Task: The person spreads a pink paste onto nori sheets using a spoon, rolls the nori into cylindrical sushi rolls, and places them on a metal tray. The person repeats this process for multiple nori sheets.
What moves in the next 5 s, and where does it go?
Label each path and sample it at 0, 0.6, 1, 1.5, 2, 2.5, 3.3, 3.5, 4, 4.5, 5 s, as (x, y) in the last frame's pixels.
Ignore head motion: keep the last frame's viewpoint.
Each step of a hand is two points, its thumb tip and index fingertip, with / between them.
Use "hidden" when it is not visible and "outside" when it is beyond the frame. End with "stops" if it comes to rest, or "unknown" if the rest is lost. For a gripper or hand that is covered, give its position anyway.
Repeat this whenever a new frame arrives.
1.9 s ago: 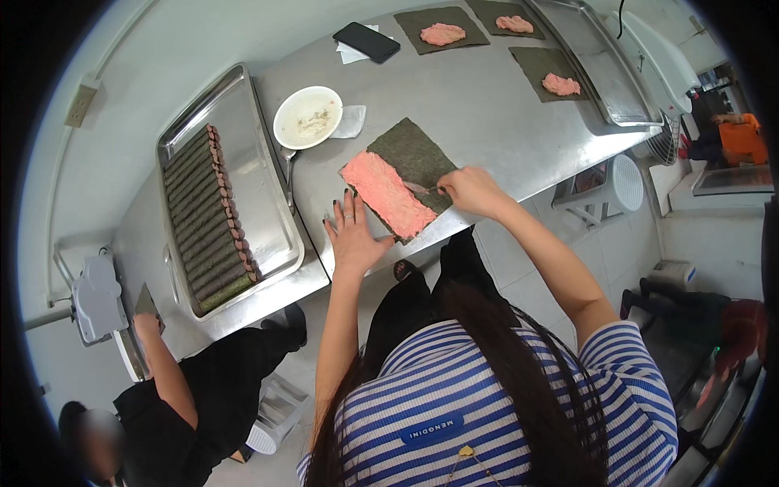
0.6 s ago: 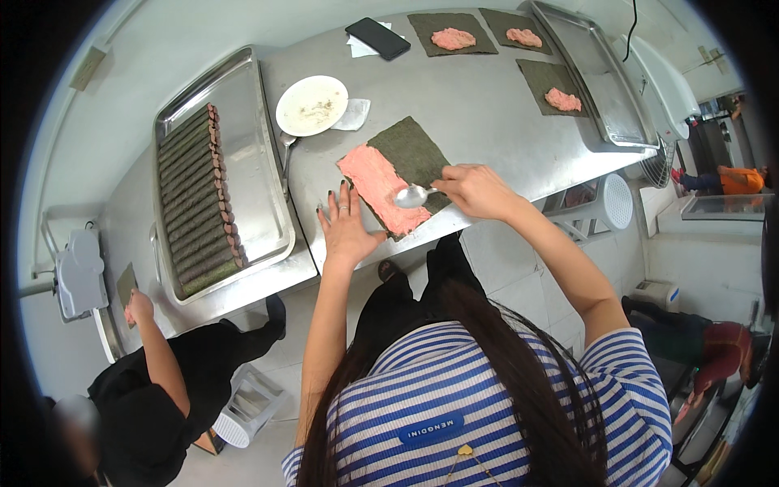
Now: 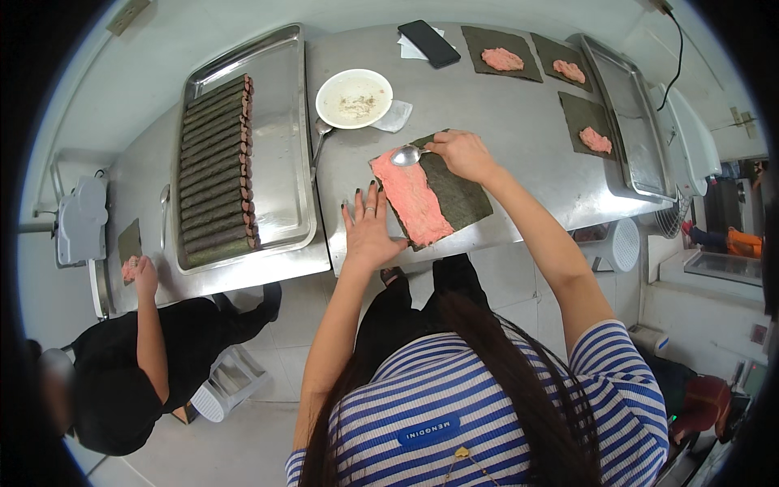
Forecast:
metal spoon: (424, 151) (407, 155) (408, 146) (436, 139) (439, 181) (460, 196) (424, 176) (409, 189) (433, 208) (450, 216) (457, 237)
right hand: (442, 151)/(430, 149) (421, 154)/(414, 152) (426, 151)/(421, 150) (459, 139)/(448, 139) (460, 187)/(452, 187) (482, 206)/(470, 201) (435, 196)/(436, 185) (430, 200)/(428, 191) (453, 226)/(449, 212) (467, 243)/(461, 223) (471, 262)/(467, 240)

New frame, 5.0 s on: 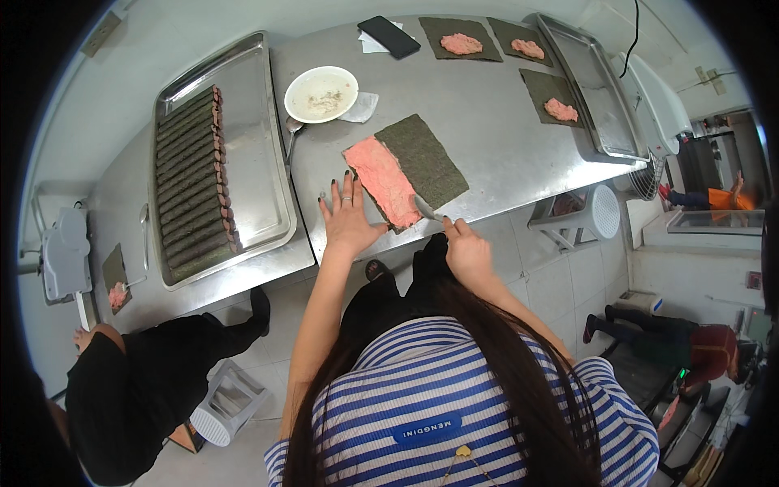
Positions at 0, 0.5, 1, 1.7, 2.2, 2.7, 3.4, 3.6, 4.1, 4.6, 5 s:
metal spoon: (437, 218) (424, 200) (418, 188) (407, 157) (388, 129) (377, 159) (386, 155) (394, 148) (401, 171) (377, 145) (382, 152)
right hand: (453, 240)/(447, 219) (445, 223)/(434, 203) (442, 191)/(429, 186) (429, 156)/(415, 153) (408, 128)/(399, 125) (392, 171)/(393, 166) (402, 160)/(399, 155) (410, 155)/(408, 151) (421, 170)/(416, 170) (392, 136)/(387, 137) (400, 156)/(393, 152)

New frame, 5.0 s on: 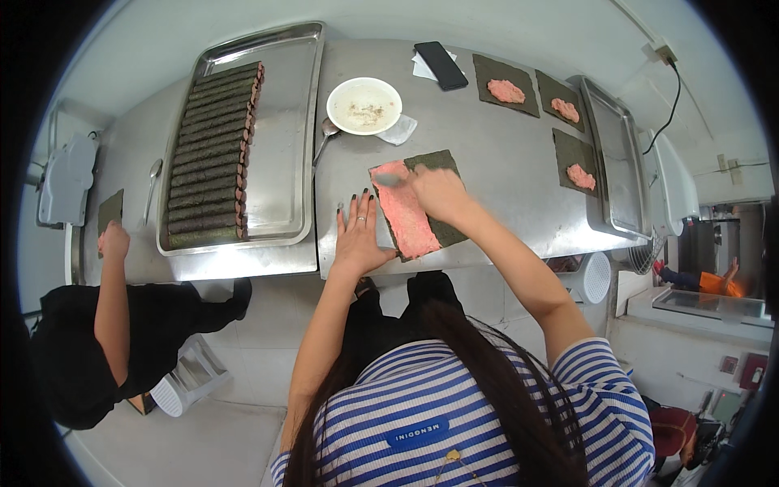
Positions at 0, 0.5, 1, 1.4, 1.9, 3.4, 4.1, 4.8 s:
metal spoon: (407, 179) (422, 192) (431, 193) (428, 225) (435, 246) (416, 163) (426, 178) (432, 231)
right hand: (423, 187)/(417, 181) (441, 203)/(435, 201) (454, 201)/(442, 194) (451, 236)/(441, 230) (458, 261)/(444, 252) (437, 174)/(427, 169) (446, 184)/(436, 180) (456, 238)/(445, 234)

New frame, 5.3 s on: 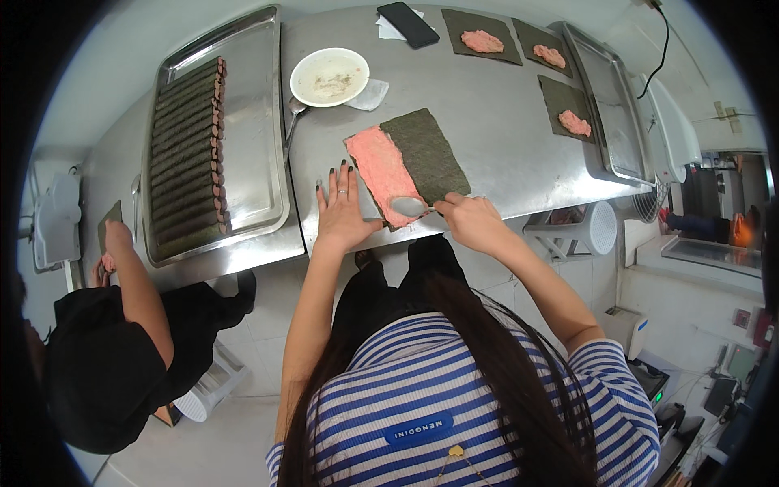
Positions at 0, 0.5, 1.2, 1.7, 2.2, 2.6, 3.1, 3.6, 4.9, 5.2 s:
metal spoon: (428, 209) (441, 192) (393, 126) (406, 124) (427, 180) (449, 190) (432, 209) (445, 209) (421, 209) (422, 186)
right hand: (455, 220)/(440, 210) (466, 196)/(453, 189) (415, 127)/(405, 127) (424, 130)/(422, 132) (445, 190)/(443, 190) (471, 205)/(464, 201) (448, 233)/(441, 211) (469, 227)/(457, 214) (438, 231)/(429, 210) (438, 214)/(433, 193)

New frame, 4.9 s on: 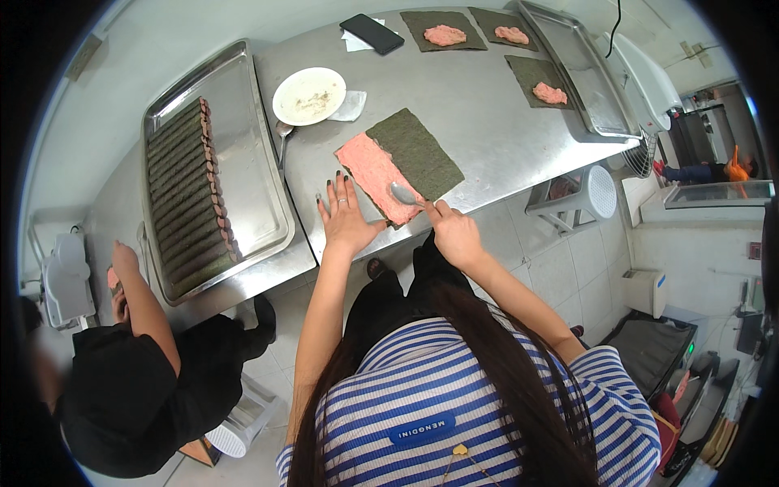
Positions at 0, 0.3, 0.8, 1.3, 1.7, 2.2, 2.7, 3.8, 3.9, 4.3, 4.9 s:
metal spoon: (419, 203) (415, 181) (404, 180) (397, 169) (391, 150) (373, 151) (395, 113) (376, 105) stops
right hand: (440, 222)/(428, 204) (436, 205)/(428, 187) (422, 199)/(416, 182) (413, 190)/(406, 174) (407, 168)/(402, 159) (389, 170)/(388, 160) (408, 120)/(396, 118) (404, 237)/(399, 226) (404, 235)/(399, 224) (418, 212)/(420, 206) (429, 198)/(429, 186)

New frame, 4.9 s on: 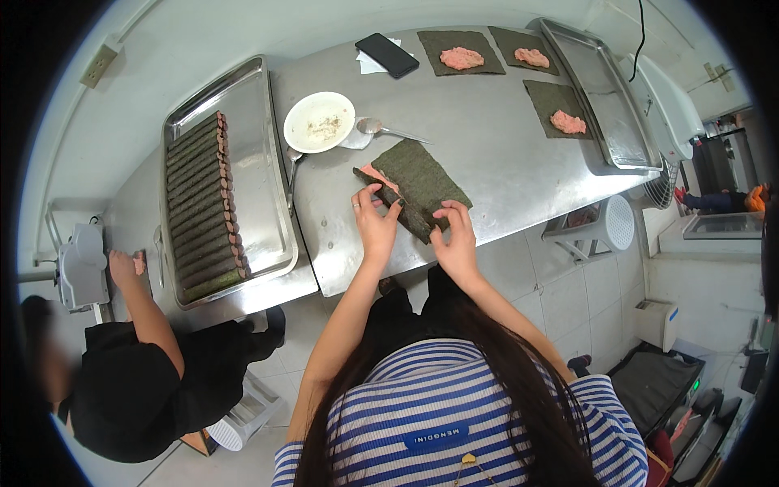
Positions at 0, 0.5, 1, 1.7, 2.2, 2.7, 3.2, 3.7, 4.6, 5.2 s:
left hand: (396, 204)/(378, 187) (383, 209)/(383, 186) (396, 220)/(394, 205) (429, 441)/(418, 450) (414, 457)/(409, 461) (400, 449)/(394, 449) (373, 443)/(364, 439) (372, 389)/(372, 378) (376, 222)/(387, 203) (389, 212)/(404, 196)
right hand: (433, 231)/(434, 219) (414, 239)/(409, 218) (330, 271)/(350, 255) outside outside outside (367, 451)/(367, 448) (446, 357)/(446, 352) (434, 235)/(438, 234) (422, 235)/(428, 219)

